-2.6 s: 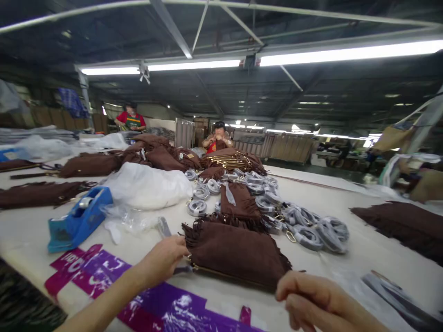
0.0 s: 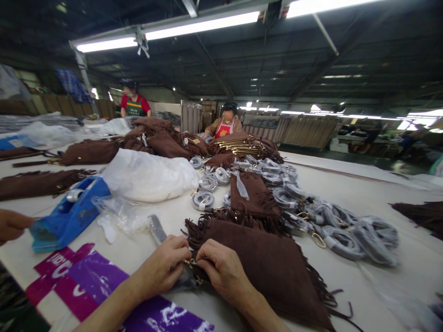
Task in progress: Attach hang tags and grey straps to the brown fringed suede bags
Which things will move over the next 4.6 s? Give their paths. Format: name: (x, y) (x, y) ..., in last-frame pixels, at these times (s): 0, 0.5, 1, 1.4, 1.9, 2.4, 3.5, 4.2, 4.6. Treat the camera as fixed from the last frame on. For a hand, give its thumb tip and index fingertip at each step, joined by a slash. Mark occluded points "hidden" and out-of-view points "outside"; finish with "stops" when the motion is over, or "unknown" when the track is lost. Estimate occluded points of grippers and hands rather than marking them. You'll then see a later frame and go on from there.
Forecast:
brown cardboard hang tag: hidden hidden hidden hidden hidden (207, 301) (201, 301) (208, 245) (198, 259)
left hand: (179, 263)/(190, 269) (181, 262)/(188, 267) (181, 259)/(186, 263) (182, 249)/(179, 265) (180, 263)/(186, 267) (186, 242)/(183, 245) (184, 254)/(186, 256) (181, 240)/(178, 243) (192, 249)/(189, 245)
right hand: (201, 262)/(199, 267) (195, 259)/(194, 264) (193, 262)/(189, 270) (195, 260)/(191, 264) (194, 258)/(190, 266) (193, 254)/(189, 256) (196, 247)/(195, 258) (214, 250)/(204, 226) (199, 241)/(197, 225)

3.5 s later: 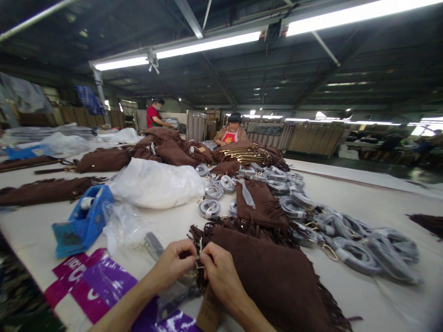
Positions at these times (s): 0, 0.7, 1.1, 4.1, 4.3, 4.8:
brown fringed suede bag: (271, 277) (183, 154) stops
brown cardboard hang tag: (209, 312) (214, 253) (205, 268) hidden (172, 146) (172, 146)
left hand: (193, 261)/(195, 264) (190, 246)/(187, 250) (201, 257)/(198, 252) (193, 206)/(193, 203) (208, 225)/(211, 226) (240, 221)/(247, 209)
right hand: (204, 255)/(204, 265) (223, 258)/(212, 233) (207, 248)/(205, 233) unknown

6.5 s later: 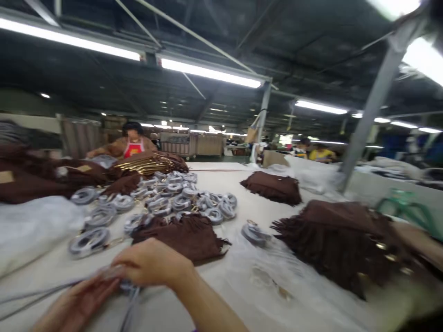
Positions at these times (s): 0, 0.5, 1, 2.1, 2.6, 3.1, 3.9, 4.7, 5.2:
brown fringed suede bag: hidden (172, 243) (172, 243) (172, 243) (172, 243) (172, 243) (172, 243) (184, 243) (182, 244)
brown cardboard hang tag: hidden hidden hidden hidden hidden (240, 279) outside (150, 280) (148, 287)
right hand: (124, 272)/(115, 270) (273, 286)/(262, 289) (264, 282)/(261, 287) (262, 272)/(253, 265) (264, 275)/(256, 275) (273, 282)/(263, 271) (177, 261)/(174, 248) (137, 252)/(138, 260) (129, 256)/(128, 266)

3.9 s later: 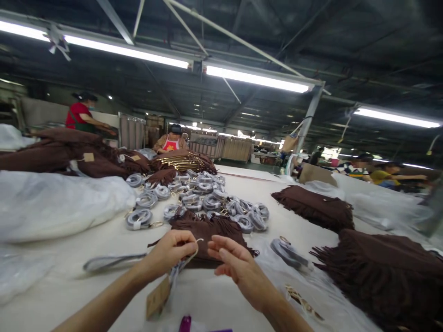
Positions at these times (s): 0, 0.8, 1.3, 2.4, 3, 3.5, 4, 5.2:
brown fringed suede bag: (208, 236) (216, 241) (213, 241) (215, 244) (212, 244) (210, 244) (206, 244) (208, 239)
brown cardboard hang tag: (159, 298) (188, 266) (184, 272) (188, 271) (187, 264) (185, 271) hidden (176, 267)
left hand: (197, 248)/(192, 257) (173, 237)/(171, 237) (166, 234)/(162, 246) (149, 252)/(151, 251) (149, 247)/(151, 248) (149, 248)/(151, 247) (149, 255)/(155, 252) (154, 229)/(154, 235)
right hand: (217, 255)/(211, 244) (177, 238)/(177, 245) (169, 239)/(168, 248) (171, 247)/(169, 253) (167, 240)/(166, 246) (160, 246)/(157, 249) (166, 249)/(165, 261) (156, 234)/(156, 241)

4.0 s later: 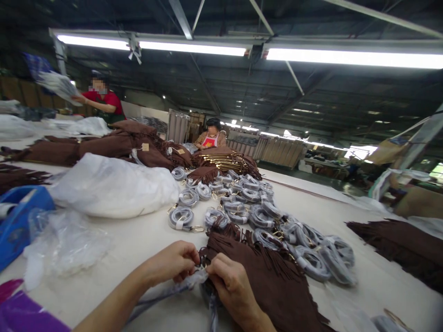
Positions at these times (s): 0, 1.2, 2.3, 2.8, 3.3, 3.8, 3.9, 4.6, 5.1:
brown fringed suede bag: (267, 284) (276, 283) (286, 290) stops
brown cardboard hang tag: hidden (228, 307) (231, 305) (229, 301) (226, 304) (226, 304) (227, 304) (224, 291) (219, 259)
left hand: (193, 271)/(199, 267) (201, 240)/(200, 246) (210, 249)/(204, 258) (205, 252)/(208, 250) (205, 252)/(208, 248) (202, 252)/(203, 238) (202, 252)/(203, 238) (195, 259)/(198, 259) (195, 251)/(194, 250)
right hand: (212, 268)/(210, 285) (202, 248)/(201, 255) (209, 249)/(205, 245) (215, 247)/(219, 237) (204, 257)/(203, 261) (205, 252)/(204, 257) (205, 254)/(204, 261) (213, 250)/(213, 246) (228, 264)/(224, 236)

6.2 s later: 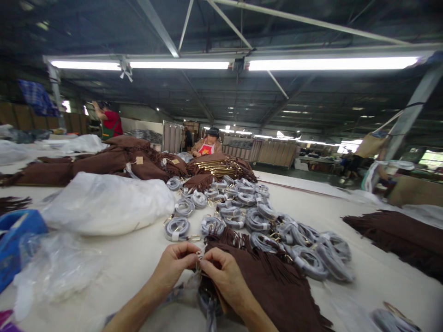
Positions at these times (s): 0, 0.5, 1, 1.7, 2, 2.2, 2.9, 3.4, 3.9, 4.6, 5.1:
brown fringed suede bag: (271, 288) (271, 288) (271, 288) (271, 288) (275, 295) (272, 297) (262, 290) (267, 303) (247, 275) (239, 284) (248, 292)
brown cardboard hang tag: (222, 298) (226, 284) (207, 256) (205, 263) (187, 245) (160, 233) hidden hidden hidden (158, 298) (158, 298)
left hand: (200, 258)/(201, 257) (192, 264)/(193, 261) (192, 256)/(189, 254) (196, 268)/(201, 242) (181, 246)/(184, 237) (156, 233)/(160, 229) (184, 273)/(197, 274) (199, 300)/(213, 279) (210, 269)/(216, 260) (186, 279)/(197, 254) (95, 293)/(116, 276)
right hand: (203, 261)/(203, 269) (208, 252)/(209, 258) unknown

